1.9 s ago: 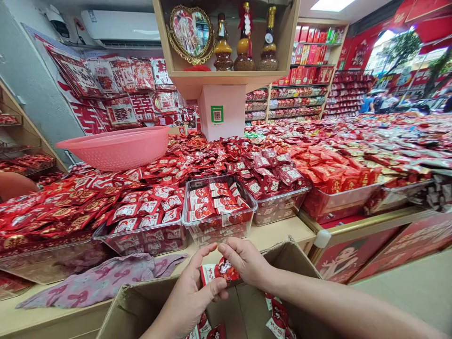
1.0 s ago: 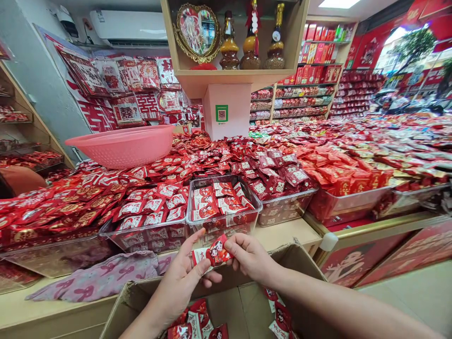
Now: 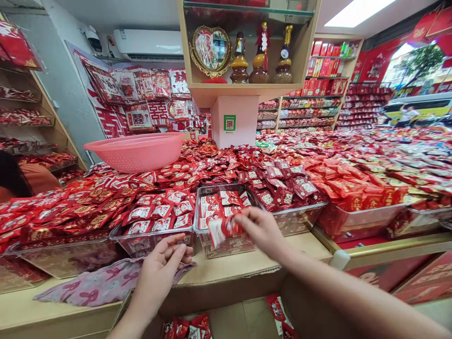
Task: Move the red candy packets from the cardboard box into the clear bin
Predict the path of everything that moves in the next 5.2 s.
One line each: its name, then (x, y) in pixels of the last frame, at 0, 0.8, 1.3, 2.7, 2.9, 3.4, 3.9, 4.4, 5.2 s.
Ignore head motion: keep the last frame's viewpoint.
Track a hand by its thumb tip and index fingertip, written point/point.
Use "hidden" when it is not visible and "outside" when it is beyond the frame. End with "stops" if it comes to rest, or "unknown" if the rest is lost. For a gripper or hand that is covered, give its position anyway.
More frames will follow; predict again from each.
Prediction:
red and white candy packet: (225, 228) (209, 196) hidden hidden hidden hidden hidden hidden hidden
red and white candy packet: hidden hidden hidden (192, 274) (197, 273) (216, 272) (212, 270) (214, 266) (213, 275)
left hand: (191, 244)/(186, 238) (195, 260)/(200, 261) (195, 261)/(200, 263) (196, 257)/(205, 248) (197, 262)/(202, 248) (220, 270)/(212, 246) (220, 282)/(213, 249) (220, 272)/(213, 247) (214, 281)/(211, 247)
right hand: (234, 214)/(237, 226) (216, 192)/(215, 189) (217, 198)/(214, 196) (199, 288)/(192, 271) (209, 291)/(197, 280) (219, 263)/(220, 249) (219, 267)/(225, 261) (221, 258)/(228, 256) (221, 274)/(221, 268)

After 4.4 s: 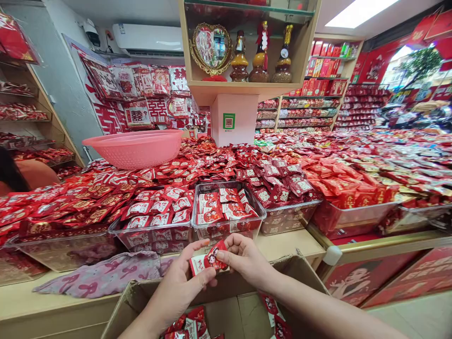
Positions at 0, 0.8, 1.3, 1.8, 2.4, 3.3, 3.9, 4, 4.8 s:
red and white candy packet: (210, 260) (209, 268) (212, 253) (209, 192) (206, 193) hidden hidden hidden hidden
left hand: (216, 265)/(210, 242) (210, 274)/(208, 242) (191, 246)/(202, 242) (200, 254)/(202, 250) stops
right hand: (218, 252)/(224, 251) (217, 267)/(217, 262) (224, 251)/(223, 248) (209, 190)/(212, 186) (214, 189)/(214, 186) (210, 202)/(212, 199) (207, 198)/(202, 193) (209, 196)/(205, 192) (214, 210)/(214, 210)

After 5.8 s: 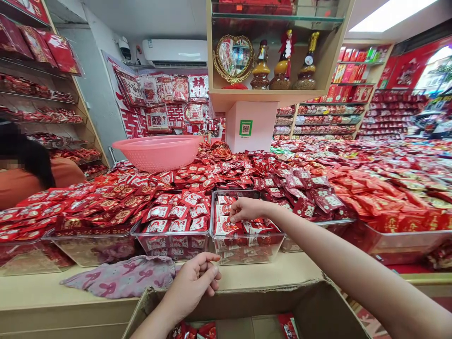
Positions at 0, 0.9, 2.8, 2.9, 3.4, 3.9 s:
red and white candy packet: hidden hidden outside (247, 328) (236, 291) (234, 277)
left hand: (220, 266)/(220, 260) (220, 266)/(221, 260) (221, 269)/(224, 264) (220, 267)/(230, 270) (229, 268)/(227, 288) (221, 261)/(223, 280)
right hand: (231, 223)/(233, 223) (244, 233)/(242, 234) outside outside (234, 290)/(234, 300) (240, 278)/(238, 288)

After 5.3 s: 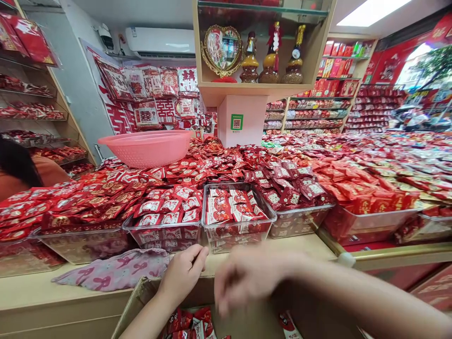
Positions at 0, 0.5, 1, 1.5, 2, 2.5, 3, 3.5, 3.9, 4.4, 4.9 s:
red and white candy packet: hidden hidden hidden (221, 269) (217, 264) (225, 188) (218, 195) (217, 197) hidden hidden hidden
left hand: (206, 250)/(203, 267) (208, 252)/(206, 266) (206, 253)/(207, 264) (216, 251)/(220, 256) (209, 245)/(215, 250) (197, 240)/(203, 249) (203, 245)/(207, 256) (203, 247)/(208, 257) (204, 247)/(207, 259) stops

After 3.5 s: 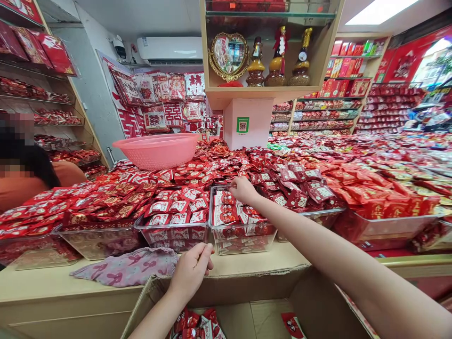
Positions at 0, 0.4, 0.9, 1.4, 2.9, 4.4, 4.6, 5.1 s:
red and white candy packet: hidden hidden hidden hidden (245, 267) (258, 204) (258, 208) (254, 213)
left hand: (211, 247)/(215, 257) (212, 247)/(215, 259) (214, 248)/(215, 262) (213, 250)/(217, 261) (236, 262)/(237, 252) (215, 246)/(221, 249) (221, 251)/(224, 255) (222, 253)/(225, 258)
right hand: (231, 189)/(230, 189) (231, 205)/(228, 208) unknown

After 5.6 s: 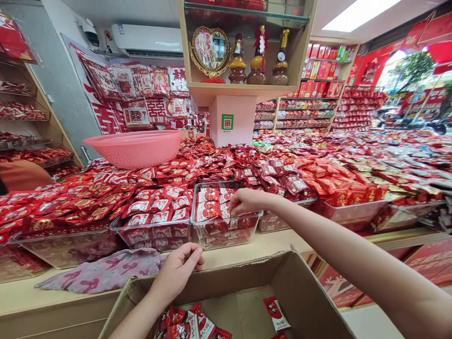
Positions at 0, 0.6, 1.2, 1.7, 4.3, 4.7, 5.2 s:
red and white candy packet: hidden hidden hidden hidden (186, 334) (208, 270) (212, 270)
left hand: (203, 250)/(205, 254) (203, 250)/(205, 254) (203, 251)/(206, 254) (202, 250)/(205, 254) (194, 245)/(207, 254) (207, 248)/(205, 265) (223, 262)/(219, 266)
right hand: (234, 215)/(232, 214) (230, 211)/(228, 209) (242, 204)/(235, 206) (246, 203)/(236, 206) outside/(184, 330) (209, 261)/(209, 261) (217, 249)/(221, 259)

